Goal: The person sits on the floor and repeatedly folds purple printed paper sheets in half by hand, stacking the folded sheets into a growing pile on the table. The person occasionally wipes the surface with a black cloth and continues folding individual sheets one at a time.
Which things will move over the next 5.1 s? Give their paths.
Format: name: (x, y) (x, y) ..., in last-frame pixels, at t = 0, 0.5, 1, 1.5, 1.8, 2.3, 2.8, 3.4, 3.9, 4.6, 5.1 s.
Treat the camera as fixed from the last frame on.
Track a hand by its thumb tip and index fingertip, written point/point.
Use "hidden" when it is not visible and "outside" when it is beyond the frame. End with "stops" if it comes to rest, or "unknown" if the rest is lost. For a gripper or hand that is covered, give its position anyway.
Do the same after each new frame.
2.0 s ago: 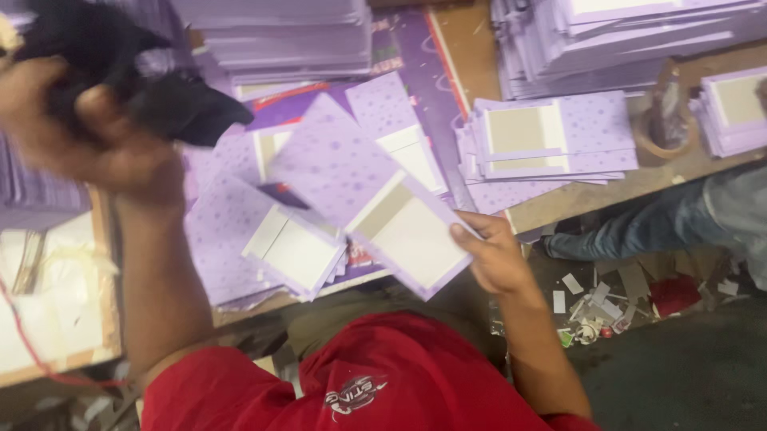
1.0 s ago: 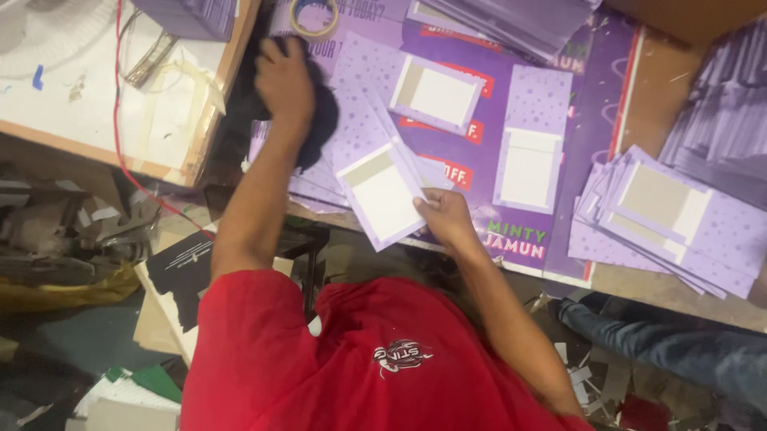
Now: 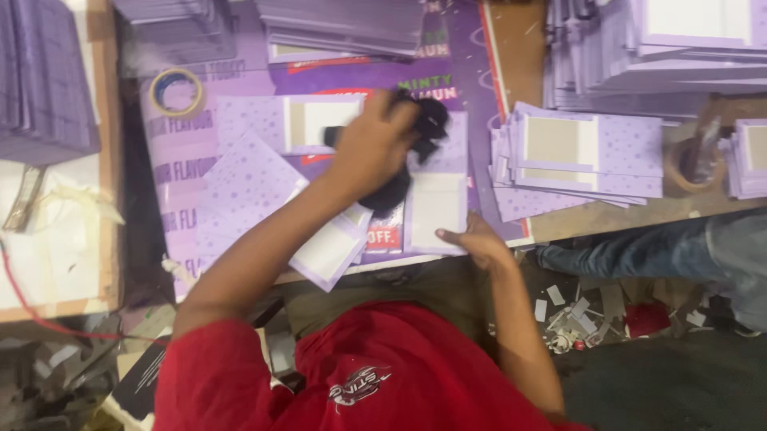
black cloth: (395, 150) (425, 164) (428, 90) (440, 195) (427, 117) (439, 174) (349, 65) (342, 84) stops
purple dotted card with white panel: (436, 182) (433, 194) (473, 157) (435, 168) (439, 179) (435, 175) (470, 170) (279, 200) (281, 203) hidden hidden
stack of purple dotted cards: (246, 227) (246, 227) (246, 227) (246, 227) (246, 227) (246, 227) (246, 227) (248, 226) (255, 227) (288, 215) (302, 210)
left hand: (410, 141)/(409, 118) (456, 142)/(454, 124) (451, 26)/(441, 15) (471, 201)/(473, 182) (460, 112)/(455, 94) (458, 183)/(463, 167) (438, 66)/(433, 60) (214, 184)/(176, 156) (209, 197)/(196, 217) (230, 257)/(195, 221) (268, 248)/(223, 208)
right hand: (435, 231)/(438, 218) (449, 237)/(451, 242) (481, 236)/(488, 209) (440, 249)/(436, 226) (443, 250)/(435, 231) (439, 249)/(436, 239) (541, 233)/(539, 226) (332, 210)/(362, 180) (319, 219)/(328, 207) (350, 223)/(360, 175) (351, 222)/(360, 177)

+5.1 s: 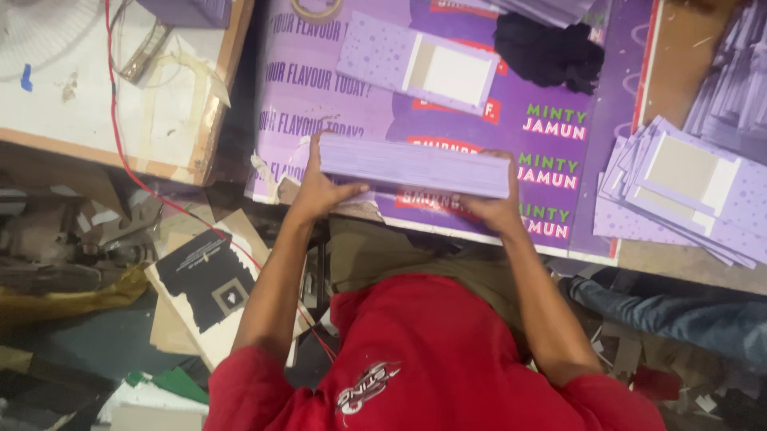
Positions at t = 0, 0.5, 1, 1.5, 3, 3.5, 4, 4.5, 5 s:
stack of purple dotted cards: (413, 168) (424, 188) (424, 175) (429, 175) (517, 171) stops
left hand: (366, 192)/(334, 133) (370, 191)/(349, 147) (374, 191)/(351, 146) (381, 199)/(355, 142) (289, 147)/(267, 118) (296, 141)/(270, 124) (302, 143)/(284, 114) (287, 133)/(269, 116) (288, 135)/(274, 115)
right hand: (454, 199)/(483, 157) (456, 204)/(480, 170) (462, 205)/(482, 177) (473, 209)/(496, 177) (430, 200)/(419, 173) (344, 207)/(333, 160) (351, 203)/(337, 161) (350, 191)/(334, 152) (343, 201)/(324, 170)

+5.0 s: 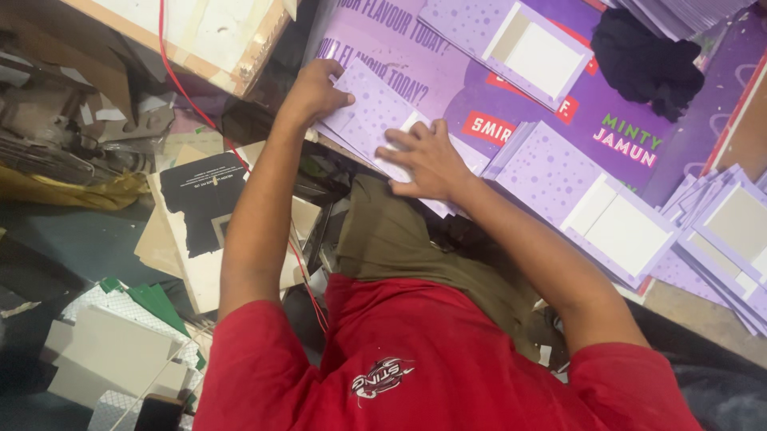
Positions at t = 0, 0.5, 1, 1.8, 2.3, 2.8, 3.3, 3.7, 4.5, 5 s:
purple dotted card with beige strip: hidden hidden hidden hidden hidden hidden hidden hidden (406, 158) (410, 138)
purple dotted card with white panel: (398, 134) (404, 133) (397, 146) (398, 139) (405, 146) (407, 136) (409, 141) (408, 137) (510, 30) (520, 21)
left hand: (352, 99)/(343, 73) (363, 96)/(357, 70) (384, 122)/(384, 94) (355, 120)/(353, 98) (352, 119)/(345, 105) (350, 115)/(331, 106) (344, 108)/(332, 101) (341, 104)/(334, 97) outside (375, 124)/(327, 81)
right hand: (393, 186)/(383, 149) (394, 148)/(411, 108) (397, 149)/(396, 128) (396, 141)/(391, 119) (369, 154)/(361, 128) (364, 154)/(350, 131) (362, 147)/(350, 125) (371, 108)/(376, 79) (497, 209)/(519, 183) (403, 194)/(406, 147)

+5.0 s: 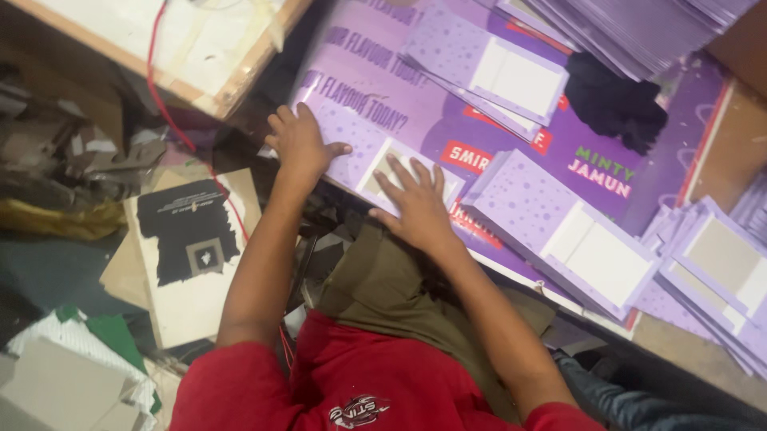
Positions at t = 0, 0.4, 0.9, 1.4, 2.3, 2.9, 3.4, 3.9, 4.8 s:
purple dotted card with beige strip: (378, 162) (375, 160) (363, 155) (357, 168) (358, 165) (360, 165) (364, 168) (358, 170) (370, 178)
left hand: (348, 152)/(305, 110) (341, 144)/(303, 105) (342, 141)/(323, 104) (331, 131)/(313, 101) (329, 130)/(307, 110) (334, 132)/(310, 112) (336, 130)/(315, 113) (344, 127)/(345, 113) (331, 148)/(321, 126)
right hand: (372, 217)/(376, 173) (369, 210)/(372, 173) (369, 199)/(366, 169) (377, 173)/(375, 151) (381, 163)/(384, 139) (361, 197)/(355, 179) (357, 195)/(351, 184) (371, 166)/(367, 155) (341, 173)/(354, 141)

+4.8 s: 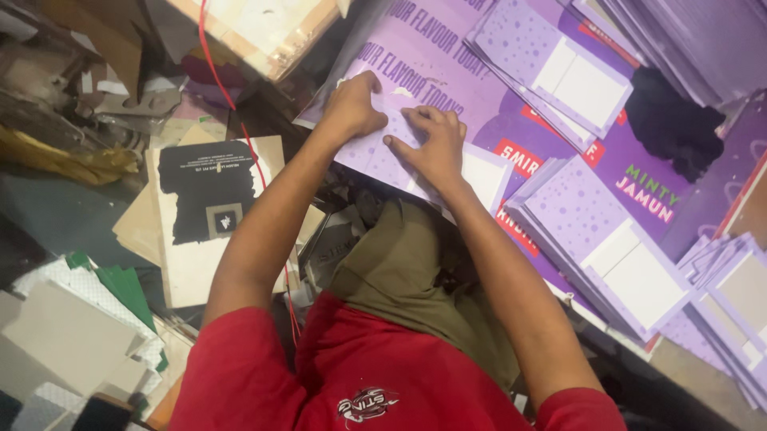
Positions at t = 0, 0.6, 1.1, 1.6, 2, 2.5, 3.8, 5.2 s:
purple dotted card with beige strip: (422, 156) (432, 154) (432, 154) (426, 158) (418, 159) (418, 159) (423, 161) (580, 75)
stack of purple dotted cards: (596, 249) (596, 249) (596, 249) (596, 249) (596, 249) (596, 249) (596, 249) (577, 269)
purple dotted card with white panel: (605, 244) (605, 244) (605, 244) (605, 244) (605, 244) (605, 244) (605, 244) (577, 227)
left hand: (378, 117)/(371, 92) (384, 137)/(374, 92) (362, 149)/(353, 110) (363, 149)/(368, 126) (355, 154)/(345, 146) (364, 158)/(364, 149) (361, 158)/(357, 153) (537, 184)/(534, 154)
right hand: (386, 145)/(404, 113) (391, 139)/(410, 112) (390, 152)/(386, 141) (385, 135)/(387, 123) (381, 143)/(380, 133) (379, 146)/(377, 134) (388, 127)/(386, 111) (650, 315)/(678, 312)

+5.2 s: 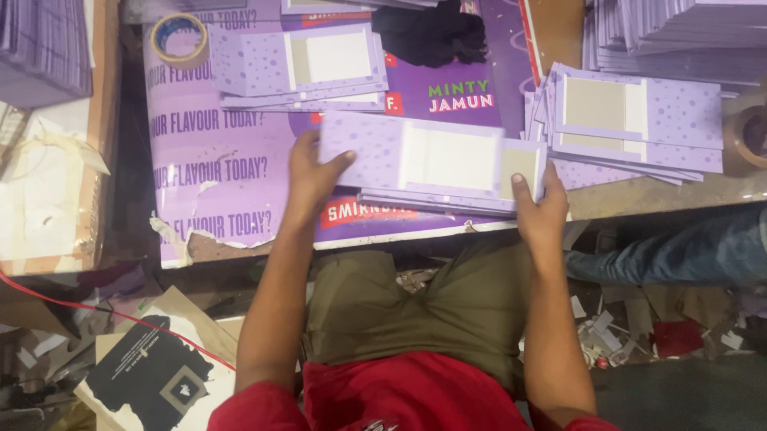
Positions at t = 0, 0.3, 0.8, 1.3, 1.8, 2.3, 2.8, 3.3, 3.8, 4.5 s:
stack of purple dotted cards: (453, 180) (456, 160) stops
purple dotted card with white panel: (410, 156) (318, 177) (263, 212) (255, 216) (247, 211) (236, 210) (240, 214) (249, 211) (250, 213) (236, 214)
left hand: (351, 152)/(332, 131) (260, 188)/(244, 165) (215, 209)/(187, 194) (228, 208)/(209, 190) (205, 195)/(179, 183) (204, 198)/(182, 190) (231, 220)/(214, 203) (244, 227)/(241, 219) (240, 225)/(235, 220) (196, 207)/(195, 200)
right hand: (518, 173)/(537, 153) (403, 207)/(409, 178) (285, 261)/(259, 229) (274, 261)/(255, 221) (266, 204)/(259, 191) (265, 214)/(254, 197) (265, 222)/(255, 205) (270, 224)/(256, 202) (269, 225)/(253, 206) (265, 225)/(250, 210)

